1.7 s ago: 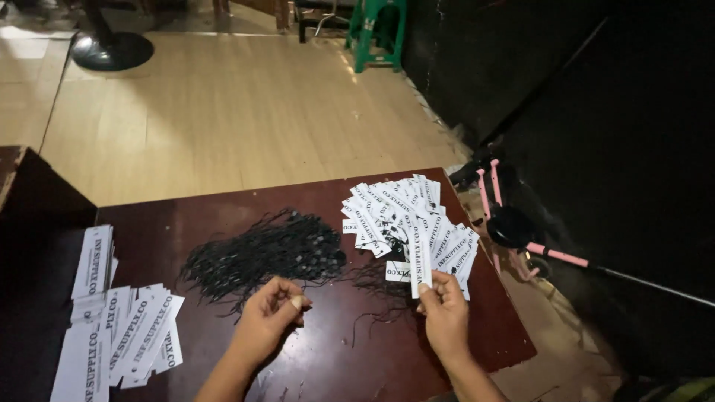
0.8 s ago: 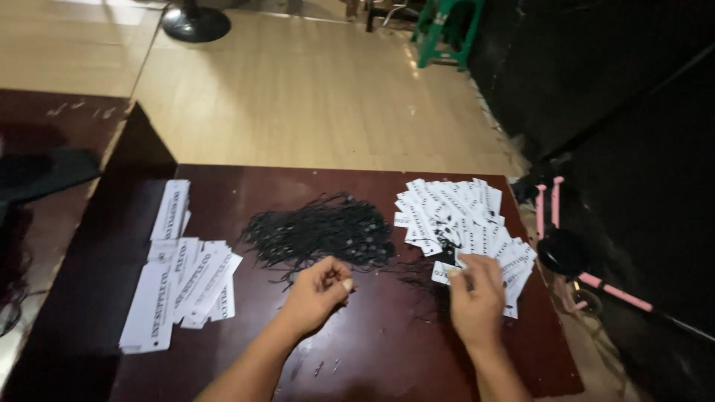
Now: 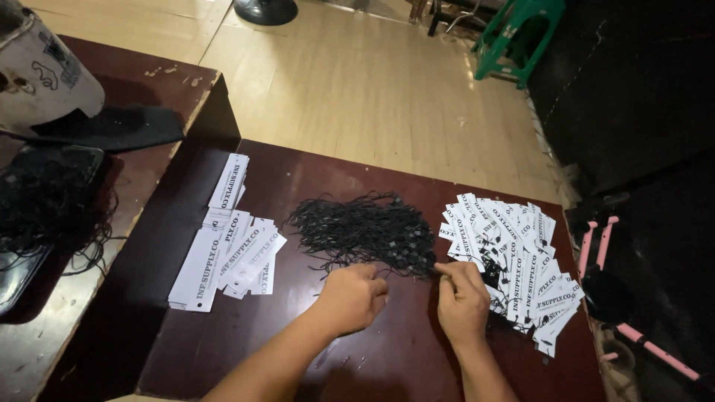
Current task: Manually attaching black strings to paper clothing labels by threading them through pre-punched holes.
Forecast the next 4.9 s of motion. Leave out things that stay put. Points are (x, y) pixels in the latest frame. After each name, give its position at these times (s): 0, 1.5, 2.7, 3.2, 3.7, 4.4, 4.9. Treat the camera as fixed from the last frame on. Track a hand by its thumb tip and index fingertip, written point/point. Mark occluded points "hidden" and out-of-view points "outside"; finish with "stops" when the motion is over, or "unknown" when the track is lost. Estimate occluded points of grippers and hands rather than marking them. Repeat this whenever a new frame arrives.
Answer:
left hand: (387, 292)/(377, 296) (370, 270)/(366, 229) (373, 272)/(369, 278) (378, 277)/(376, 271) (397, 291)/(410, 274) (395, 279)/(386, 284) (395, 283)/(386, 287)
right hand: (448, 275)/(436, 265) (430, 288)/(426, 277) (410, 297)/(410, 295) (414, 293)/(414, 294) (414, 296)/(412, 300) (421, 291)/(415, 285) (407, 293)/(407, 299)

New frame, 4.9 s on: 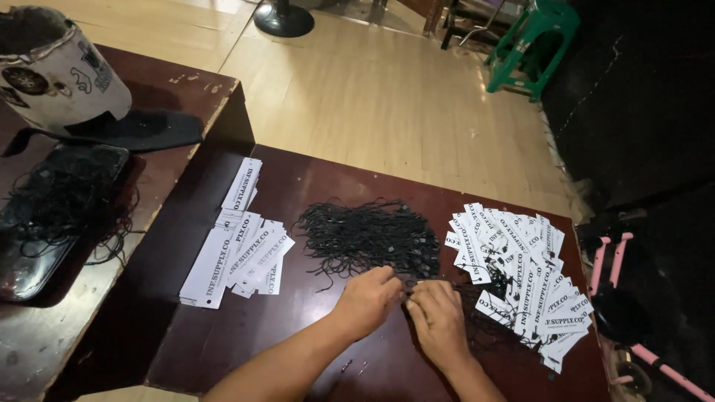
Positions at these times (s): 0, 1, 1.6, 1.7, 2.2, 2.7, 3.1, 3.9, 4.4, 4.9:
black tag string: (406, 294) (405, 287) (404, 298) (402, 297) (406, 305) (402, 302) (408, 308) (400, 308) (403, 324) (397, 316)
left hand: (400, 290)/(391, 294) (387, 279)/(397, 276) (397, 293)/(401, 293) (392, 289)/(399, 288) (384, 277)/(390, 272) (386, 292)/(388, 291) (400, 311)/(397, 308) (399, 304)/(407, 293) (380, 277)/(385, 268) (298, 255)/(294, 250)
right hand: (411, 300)/(412, 306) (415, 309)/(416, 291) (407, 306)/(408, 313) (409, 305)/(411, 318) (416, 300)/(413, 314) (409, 307)/(407, 295) (409, 306)/(412, 300) (405, 310)/(403, 316) (406, 309)/(404, 318) (399, 307)/(399, 313)

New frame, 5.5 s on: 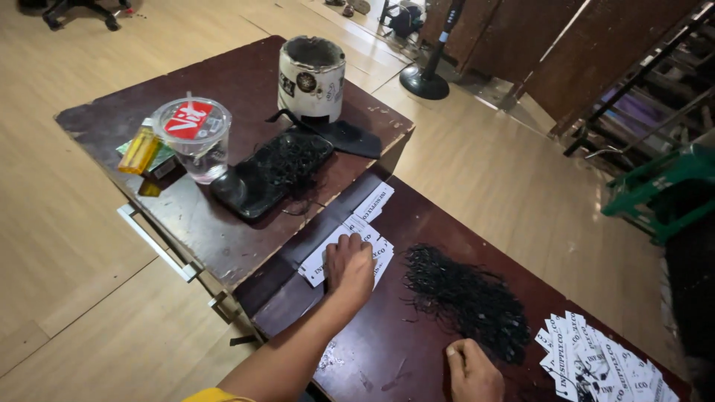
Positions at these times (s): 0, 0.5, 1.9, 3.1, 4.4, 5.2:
white printed paper label: (374, 252) (376, 242) (468, 344) (460, 351) (450, 363) (460, 374)
black tag string: (446, 361) (447, 360) (465, 359) (459, 375) (461, 366) (466, 356)
left hand: (373, 261)/(366, 255) (370, 238)/(362, 237) (457, 322)/(456, 316) (462, 330)/(466, 331) (464, 345)/(463, 351) (461, 350)/(459, 353)
right hand: (452, 349)/(452, 356) (454, 349)/(452, 358) (471, 347)/(466, 350) (475, 352)/(469, 358) (467, 353)/(466, 362) (467, 353)/(466, 364)

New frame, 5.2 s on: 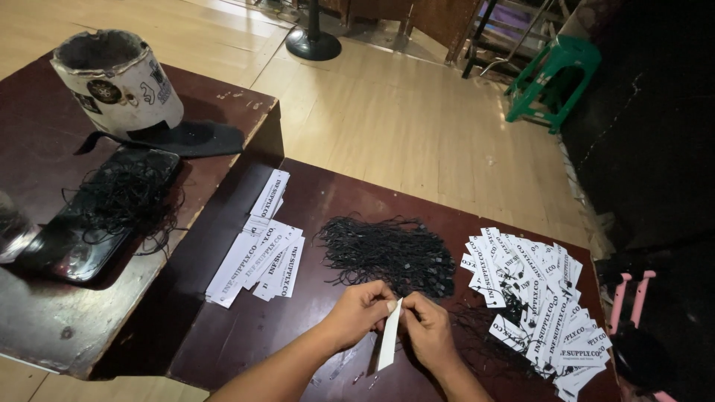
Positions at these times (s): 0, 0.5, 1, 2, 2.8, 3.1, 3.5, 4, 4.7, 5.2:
white printed paper label: (389, 335) (383, 338) (385, 339) (386, 338) (375, 335) (375, 342) (370, 330) (381, 304) (425, 269) (426, 267)
black tag string: (400, 309) (396, 311) (396, 310) (395, 307) (395, 307) (394, 312) (389, 305) (381, 289) (381, 291) (405, 306)
left hand: (395, 306)/(393, 310) (396, 306)/(393, 311) (393, 306)/(392, 311) (393, 303)/(389, 311) (391, 300)/(387, 309) (390, 301)/(387, 310) (383, 288)/(380, 297) (368, 269)/(363, 278) (340, 252)/(332, 262) (365, 276)/(365, 279)
right hand: (399, 306)/(401, 317) (397, 306)/(403, 318) (399, 308)/(400, 317) (402, 312)/(400, 315) (397, 316)/(398, 306) (395, 319)/(399, 318) (395, 316)/(399, 322) (397, 313)/(399, 323) (428, 293)/(426, 301) (431, 292)/(428, 301)

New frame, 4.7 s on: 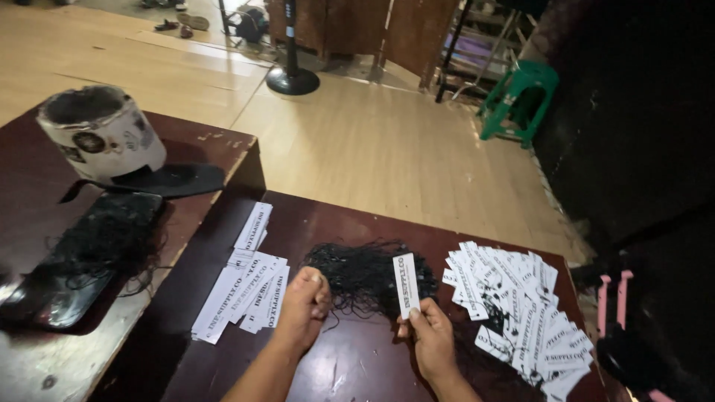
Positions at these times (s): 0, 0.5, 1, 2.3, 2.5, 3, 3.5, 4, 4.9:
white printed paper label: (407, 286) (407, 284) (399, 289) (531, 317) (546, 318) (540, 329) stops
black tag string: (365, 312) (391, 324) (405, 336) (505, 368) (516, 368) hidden hidden hidden hidden
left hand: (322, 276)/(315, 286) (348, 297)/(349, 301) (375, 337)/(373, 337) (371, 320)/(372, 315) (372, 321)/(372, 315) (371, 321)/(373, 314) (370, 320)/(372, 312) (364, 312)/(370, 307) (364, 310)/(368, 304)
right hand: (411, 310)/(410, 318) (415, 308)/(412, 317) (411, 311)/(406, 319) (520, 347)/(533, 340) (537, 346)/(550, 341) (439, 330)/(448, 307) (459, 338)/(468, 345) (405, 321)/(402, 317) (413, 327)/(411, 328)

